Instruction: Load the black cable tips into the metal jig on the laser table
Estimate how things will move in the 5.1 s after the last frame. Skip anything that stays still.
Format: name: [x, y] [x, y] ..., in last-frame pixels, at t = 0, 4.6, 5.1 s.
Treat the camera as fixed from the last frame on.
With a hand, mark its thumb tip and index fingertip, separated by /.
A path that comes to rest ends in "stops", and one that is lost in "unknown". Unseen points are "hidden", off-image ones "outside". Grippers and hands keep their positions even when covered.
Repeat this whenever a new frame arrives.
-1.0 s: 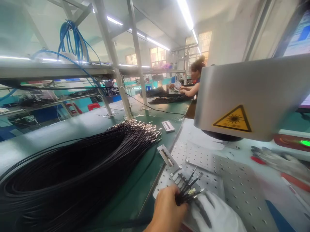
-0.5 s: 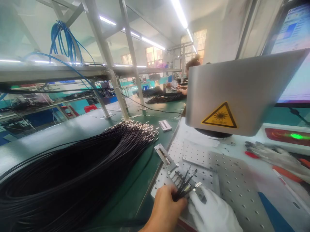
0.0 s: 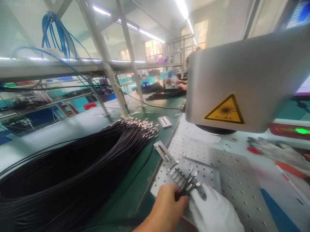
small bunch of black cables with metal tips: [187, 187] [170, 174] [177, 174]
left hand: [183, 199]/[180, 203] [169, 183]/[165, 186] [172, 184]/[168, 190]

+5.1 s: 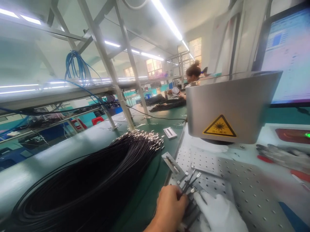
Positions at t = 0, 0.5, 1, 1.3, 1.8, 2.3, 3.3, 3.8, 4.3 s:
small bunch of black cables with metal tips: [188, 187] [187, 188] [188, 188] [181, 191] [180, 190] [181, 192] [181, 194] stops
left hand: [183, 197]/[180, 205] [184, 199]/[180, 204] [184, 200]/[180, 205] [176, 183]/[176, 187] [173, 200]/[172, 208] [172, 203]/[167, 210] [173, 188]/[179, 189] [170, 189]/[173, 196] [168, 192]/[171, 200]

